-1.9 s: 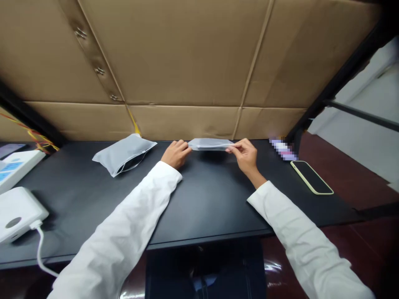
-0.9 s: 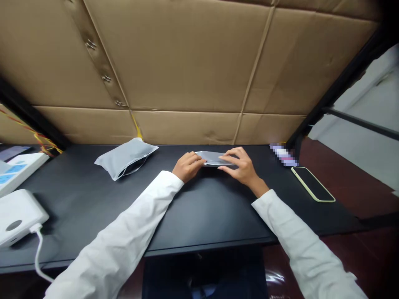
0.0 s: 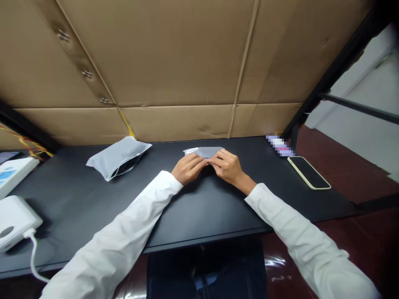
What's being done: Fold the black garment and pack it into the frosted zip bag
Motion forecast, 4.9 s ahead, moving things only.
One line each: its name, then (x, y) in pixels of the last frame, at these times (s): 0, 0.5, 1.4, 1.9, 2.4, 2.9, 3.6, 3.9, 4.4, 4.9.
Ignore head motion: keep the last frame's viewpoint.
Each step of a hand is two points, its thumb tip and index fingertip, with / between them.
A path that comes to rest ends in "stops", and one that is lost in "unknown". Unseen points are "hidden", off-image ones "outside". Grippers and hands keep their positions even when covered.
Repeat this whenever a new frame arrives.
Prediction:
left hand: (205, 165)/(210, 163) (207, 165)/(207, 167) (204, 165)/(208, 162) (204, 168)/(213, 164) (197, 164)/(202, 163) (193, 163)/(196, 163) (194, 163)/(198, 163) (188, 159)/(187, 152) (182, 157)/(179, 150) (184, 162)/(183, 152)
right hand: (210, 161)/(206, 162) (211, 162)/(208, 165) (211, 162)/(206, 163) (213, 161)/(208, 164) (215, 159)/(212, 160) (216, 158)/(213, 158) (214, 162)/(213, 161) (225, 157)/(224, 145) (232, 154)/(228, 144) (235, 151)/(229, 147)

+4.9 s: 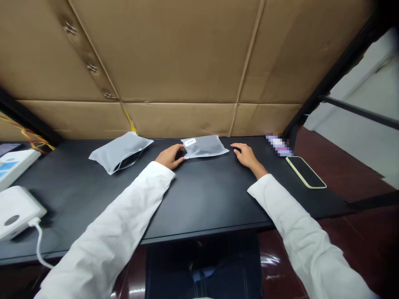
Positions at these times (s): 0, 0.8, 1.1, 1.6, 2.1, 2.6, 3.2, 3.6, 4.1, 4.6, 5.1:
left hand: (185, 158)/(184, 149) (201, 166)/(200, 170) (200, 166)/(201, 171) (201, 164)/(201, 169) (201, 164)/(200, 168) (199, 161)/(204, 162) (195, 160)/(196, 161) (198, 165)/(196, 161) (193, 159)/(195, 159) (195, 157)/(197, 159) (200, 166)/(203, 165)
right hand: (235, 150)/(230, 146) (204, 167)/(202, 168) (206, 169)/(206, 169) (219, 159)/(220, 160) (222, 156)/(221, 156) (211, 162)/(209, 162) (228, 157)/(226, 157) (225, 158)/(224, 155) (224, 155)/(225, 152) stops

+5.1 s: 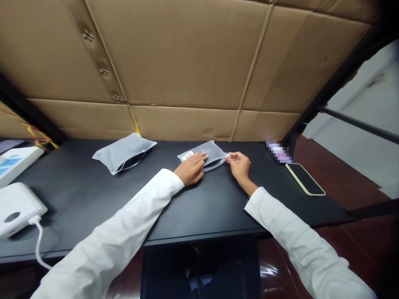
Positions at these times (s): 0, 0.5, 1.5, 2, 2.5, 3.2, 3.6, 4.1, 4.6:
frosted zip bag with white label: (206, 154) (203, 154) (202, 154) (197, 157) (194, 148) stops
black garment: (213, 164) (213, 163) (204, 168) (219, 155) (214, 163) (196, 179) (200, 177) (202, 176) (201, 173)
left hand: (202, 169)/(205, 168) (202, 170)/(208, 167) (196, 158)/(200, 148) (199, 164)/(203, 151) (194, 160)/(195, 154) (186, 177)/(195, 167) (178, 172)/(184, 166) (177, 194)/(182, 181) (172, 177)/(178, 174)
right hand: (225, 156)/(228, 154) (226, 157)/(226, 155) (204, 169)/(203, 164) (226, 148)/(221, 149) (216, 150)/(214, 146) (217, 169)/(208, 158) (237, 162)/(233, 166) (238, 181)/(230, 171) (230, 168)/(229, 168)

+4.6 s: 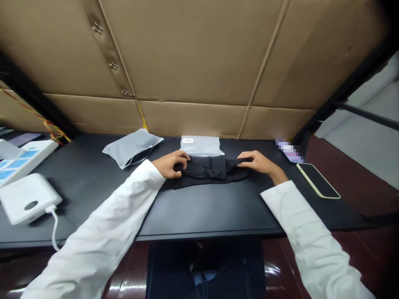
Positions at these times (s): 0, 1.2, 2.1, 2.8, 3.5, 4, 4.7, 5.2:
frosted zip bag with white label: (201, 146) (201, 146) (201, 146) (201, 146) (201, 146) (201, 146) (213, 156) (209, 156)
black garment: (207, 170) (205, 177) (214, 183) (220, 185) (208, 181) (215, 189) (199, 179) (199, 181)
left hand: (179, 173)/(184, 170) (179, 147)/(177, 145) (189, 185)/(194, 168) (193, 197)/(204, 187) (206, 171)/(198, 172) (205, 162)/(202, 161) (195, 166)/(198, 168) (194, 166)/(206, 158)
right hand: (238, 166)/(236, 166) (236, 155)/(237, 157) (245, 161)/(244, 153) (243, 158)/(246, 153) (219, 168)/(213, 179) (215, 189)/(212, 178) (208, 185)/(198, 180) (207, 176)/(194, 169)

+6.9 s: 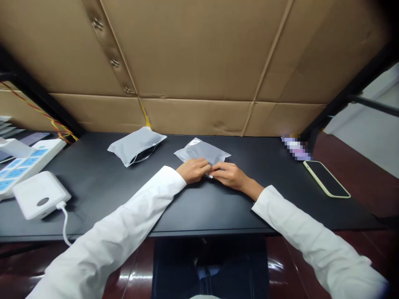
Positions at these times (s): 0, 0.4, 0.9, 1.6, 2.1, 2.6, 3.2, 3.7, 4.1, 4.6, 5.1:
frosted zip bag with white label: (203, 153) (201, 150) (202, 149) (211, 147) stops
left hand: (206, 168)/(206, 173) (209, 171)/(211, 169) (212, 165)/(207, 166) (189, 154)/(185, 157) (178, 150)/(175, 155) (178, 152)/(178, 153) (179, 152)/(183, 149) (179, 152)/(182, 149) (181, 153)/(184, 150) (183, 154)/(185, 151) (188, 158)/(190, 152)
right hand: (213, 176)/(208, 178) (215, 166)/(210, 168) (217, 163)/(214, 167) (238, 148)/(236, 143) unknown

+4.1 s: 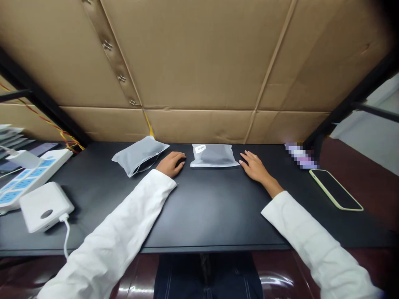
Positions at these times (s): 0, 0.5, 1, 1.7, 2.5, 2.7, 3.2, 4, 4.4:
frosted zip bag with white label: (214, 155) (214, 155) (214, 155) (215, 156) (215, 157) (216, 156) (215, 155) (208, 156) (205, 158)
left hand: (184, 162)/(186, 158) (186, 163)/(188, 159) (190, 167)/(193, 160) (201, 173)/(198, 178) (199, 168)/(195, 174) (198, 166)/(196, 171) (193, 163)/(193, 166) (209, 174)/(213, 164) (208, 169)/(205, 165)
right hand: (241, 161)/(241, 154) (240, 161)/(240, 154) (240, 161)/(240, 154) (213, 174)/(210, 170) (233, 163)/(234, 166) (236, 161)/(238, 163) (242, 159)/(242, 160) (225, 164)/(226, 159) (220, 167)/(221, 163)

